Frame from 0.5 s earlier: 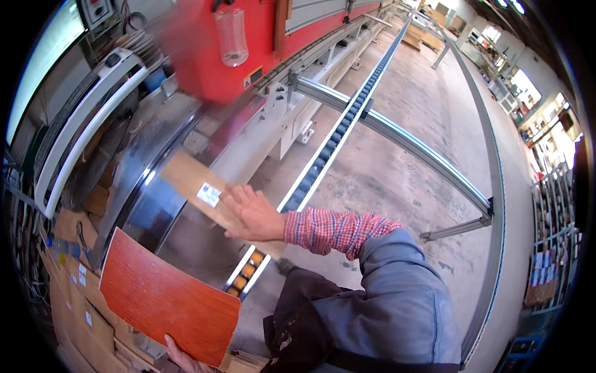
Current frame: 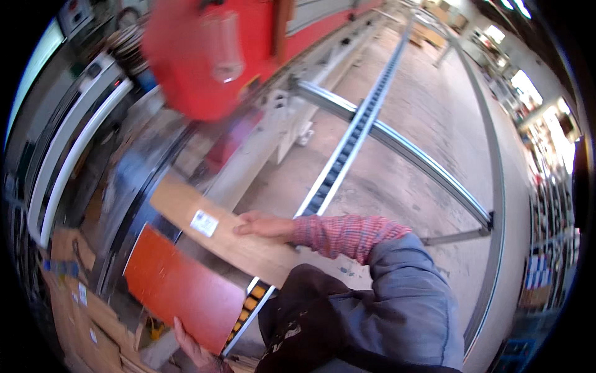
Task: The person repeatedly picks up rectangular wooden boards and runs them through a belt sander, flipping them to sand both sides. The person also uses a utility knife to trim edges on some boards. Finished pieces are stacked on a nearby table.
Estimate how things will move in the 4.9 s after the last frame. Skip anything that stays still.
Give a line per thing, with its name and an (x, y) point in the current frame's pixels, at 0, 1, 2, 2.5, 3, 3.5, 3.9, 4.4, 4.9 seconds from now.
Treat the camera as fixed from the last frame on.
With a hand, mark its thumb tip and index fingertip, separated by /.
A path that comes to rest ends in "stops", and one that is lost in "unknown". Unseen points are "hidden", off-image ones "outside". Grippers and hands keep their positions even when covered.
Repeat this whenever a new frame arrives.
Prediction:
red-orange wooden panel: (184, 289) (174, 244) (201, 186) (261, 135) (294, 107) (286, 186) (190, 299) (192, 296) (328, 359)
narrow light wooden board with white label: (222, 233) (185, 206) (224, 137) (292, 94) (329, 69) (365, 55) stops
left hand: (196, 331)/(177, 313) (176, 273)/(182, 266) (200, 230)/(208, 224) (245, 159)/(248, 156) (272, 120)/(272, 120) (252, 225)/(252, 217) (183, 319)/(189, 309) (177, 316)/(184, 307) (366, 354)/(364, 329)
right hand: (235, 229)/(233, 230) (237, 200)/(237, 205) (273, 154)/(268, 161) (307, 105)/(302, 112) (328, 74)/(331, 65) (363, 141)/(361, 130) (325, 205)/(319, 198) (328, 254)/(325, 246) (349, 296)/(328, 301)

